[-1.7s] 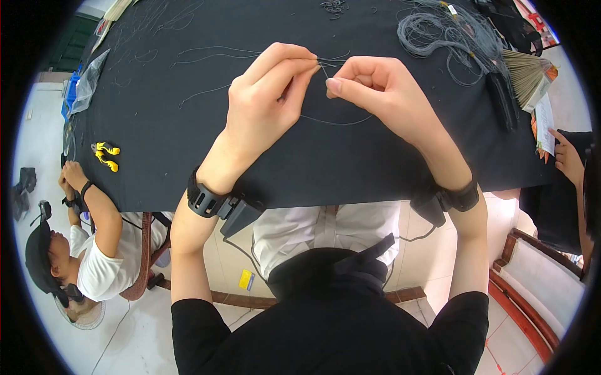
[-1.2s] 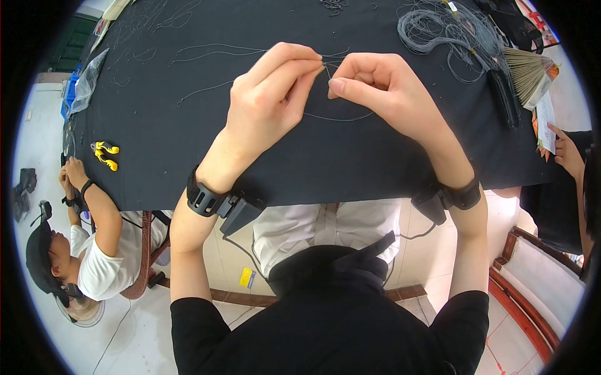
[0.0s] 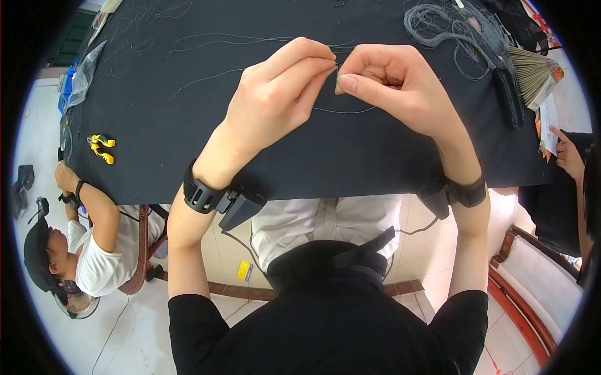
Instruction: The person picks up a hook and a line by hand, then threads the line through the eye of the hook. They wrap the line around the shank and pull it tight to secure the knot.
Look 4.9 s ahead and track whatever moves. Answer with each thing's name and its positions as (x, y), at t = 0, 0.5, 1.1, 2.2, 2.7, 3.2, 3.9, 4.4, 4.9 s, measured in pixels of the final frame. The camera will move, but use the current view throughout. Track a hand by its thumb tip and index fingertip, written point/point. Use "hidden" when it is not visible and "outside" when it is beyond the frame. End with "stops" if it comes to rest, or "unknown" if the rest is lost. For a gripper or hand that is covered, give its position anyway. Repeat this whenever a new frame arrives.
small dark metal hook: (336, 64) (347, 75) (350, 78) (350, 76) (342, 63) (320, 44) (330, 53) (338, 64) (333, 55)
thin grey fishing line: (353, 112) (361, 115) (362, 121) (362, 119) (359, 124) (356, 115) (353, 112) (361, 116) (363, 117)
left hand: (326, 68)/(329, 63) (338, 78)/(341, 72) (337, 80)/(341, 76) (340, 79)/(343, 73) (329, 67)/(333, 64) (310, 50)/(317, 41) (319, 59)/(322, 54) (332, 70)/(336, 66) (324, 59)/(324, 58)
right hand: (346, 85)/(345, 91) (355, 56)/(344, 67) (357, 51)/(351, 64) (357, 49)/(348, 67) (344, 63)/(338, 74) (343, 63)/(341, 70) (341, 79)/(341, 82) (349, 62)/(342, 67) (355, 59)/(348, 64)

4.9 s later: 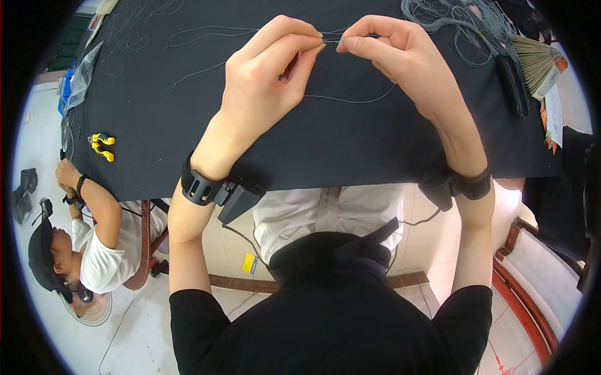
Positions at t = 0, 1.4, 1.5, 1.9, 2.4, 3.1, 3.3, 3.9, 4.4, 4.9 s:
small dark metal hook: (324, 39) (329, 44) (325, 42) (322, 39) (317, 35) (324, 44) (322, 43) (339, 62) (339, 59) (315, 35)
left hand: (315, 44)/(315, 43) (318, 52)/(320, 47) (315, 49)/(317, 43) (314, 46)/(318, 39) (311, 42)/(315, 35) (312, 48)/(316, 45) (313, 48)/(320, 42) (328, 65)/(330, 62) (321, 61)/(329, 56) (309, 41)/(314, 34)
right hand: (348, 43)/(341, 49) (342, 42)/(335, 41) (345, 45)/(337, 45) (348, 46)/(343, 45) (345, 43)/(344, 41) (346, 39)/(343, 40) (341, 50)/(341, 52) (342, 37)/(339, 47) (342, 41)/(338, 50) (333, 56)/(338, 58)

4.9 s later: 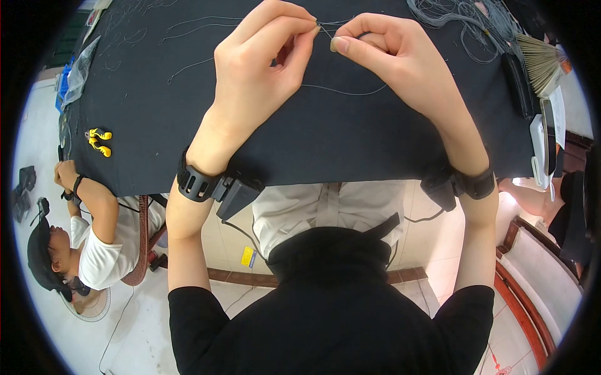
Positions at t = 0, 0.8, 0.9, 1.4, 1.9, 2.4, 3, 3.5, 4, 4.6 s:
small dark metal hook: (318, 23) (339, 40) (339, 41) (322, 26) (321, 28) (332, 42) (333, 45) (344, 53) (337, 41) (323, 32)
left hand: (312, 30)/(317, 23) (327, 44)/(336, 39) (327, 45)/(336, 39) (313, 30)/(324, 25) (312, 33)/(323, 28) (317, 43)/(330, 39) (321, 47)/(332, 44) (332, 52)/(344, 51) (324, 44)/(336, 40) (314, 29)/(320, 26)
right hand: (337, 46)/(342, 49) (351, 19)/(342, 31) (354, 20)/(344, 33) (351, 34)/(344, 44) (354, 38)/(352, 51) (364, 21)/(360, 31) (347, 55)/(346, 62) (351, 21)/(345, 34) (339, 34)/(339, 46) (331, 44)/(330, 52)

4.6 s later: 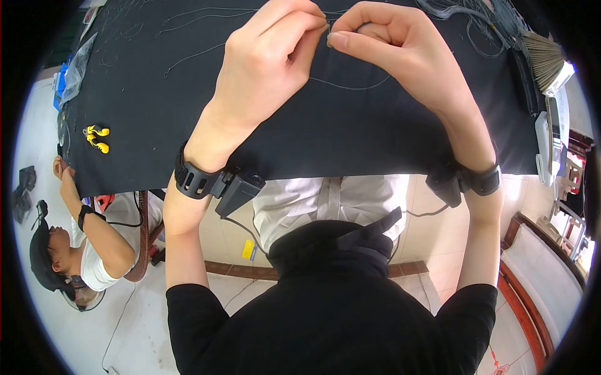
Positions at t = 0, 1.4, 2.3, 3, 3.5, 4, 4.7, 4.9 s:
small dark metal hook: (328, 22) (329, 23) (349, 34) (352, 42) (340, 33) (350, 37) (337, 22) (327, 14)
thin grey fishing line: (357, 89) (359, 84) (362, 101) (368, 93) (364, 93) (366, 97) (363, 97) (361, 93)
left hand: (319, 18)/(325, 14) (319, 18)/(325, 16) (336, 36)/(347, 31) (341, 42)/(352, 37) (335, 29)/(340, 26) (346, 35)/(352, 33) (320, 18)/(324, 16) (311, 12)/(317, 9)
right hand: (336, 34)/(335, 43) (343, 32)/(339, 43) (345, 29)/(338, 41) (364, 11)/(359, 24) (354, 20)/(348, 35) (361, 14)/(350, 27) (346, 29)/(338, 42) (349, 25)/(340, 38)

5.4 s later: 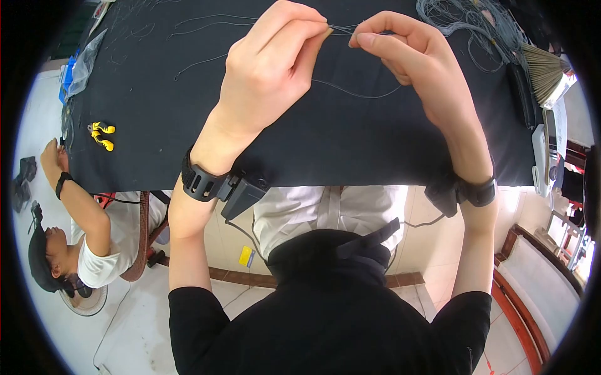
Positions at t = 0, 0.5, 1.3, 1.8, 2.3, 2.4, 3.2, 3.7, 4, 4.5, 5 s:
small dark metal hook: (331, 26) (333, 27) (345, 41) (356, 48) (347, 40) (347, 41) (348, 45) (364, 59) (345, 34) (337, 30) (348, 41)
thin grey fishing line: (364, 97) (366, 88) (363, 94) (377, 95) (367, 94) (364, 96) (367, 96) (372, 105) (366, 105) (366, 92) (367, 101)
left hand: (320, 28)/(331, 23) (324, 29)/(332, 23) (336, 46)/(345, 42) (346, 56)/(348, 49) (336, 43)/(345, 39) (336, 43)/(345, 39) (337, 51)/(346, 44) (351, 61)/(353, 58) (335, 37)/(341, 32) (330, 34)/(336, 28) (342, 47)/(341, 45)
right hand: (365, 40)/(354, 41) (368, 37)/(363, 40) (352, 56)/(350, 51) (372, 32)/(366, 44) (360, 56)/(358, 54) (359, 58)/(354, 56) (362, 47)/(356, 54) (359, 38)/(355, 49) (352, 52)/(349, 61) (363, 43)/(361, 42) (358, 40)/(351, 40)

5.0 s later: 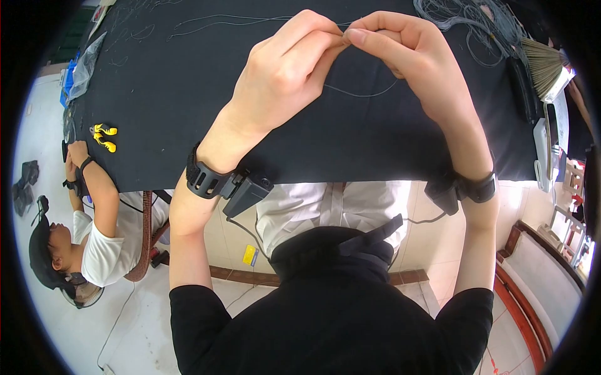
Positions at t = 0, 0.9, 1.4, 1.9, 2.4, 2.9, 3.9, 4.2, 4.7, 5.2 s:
small dark metal hook: (344, 37) (331, 25) (339, 34) (341, 40) (339, 29) (338, 31) (338, 30) (339, 32) (342, 40) (339, 34)
left hand: (338, 43)/(337, 41) (325, 29)/(333, 24) (329, 35)/(337, 32) (332, 43)/(335, 40) (329, 31)/(338, 27) (329, 33)/(338, 28) (329, 37)/(327, 34) (328, 39)/(333, 32) (330, 43)/(338, 39) (327, 36)/(338, 32)
right hand: (354, 35)/(348, 36) (349, 44)/(345, 47) (354, 43)/(349, 42) (354, 45)/(349, 45) (351, 45)/(348, 40) (358, 39)/(358, 38) (359, 43)/(360, 41) (357, 43)/(359, 43) (350, 50)/(351, 46) (345, 51)/(346, 48)

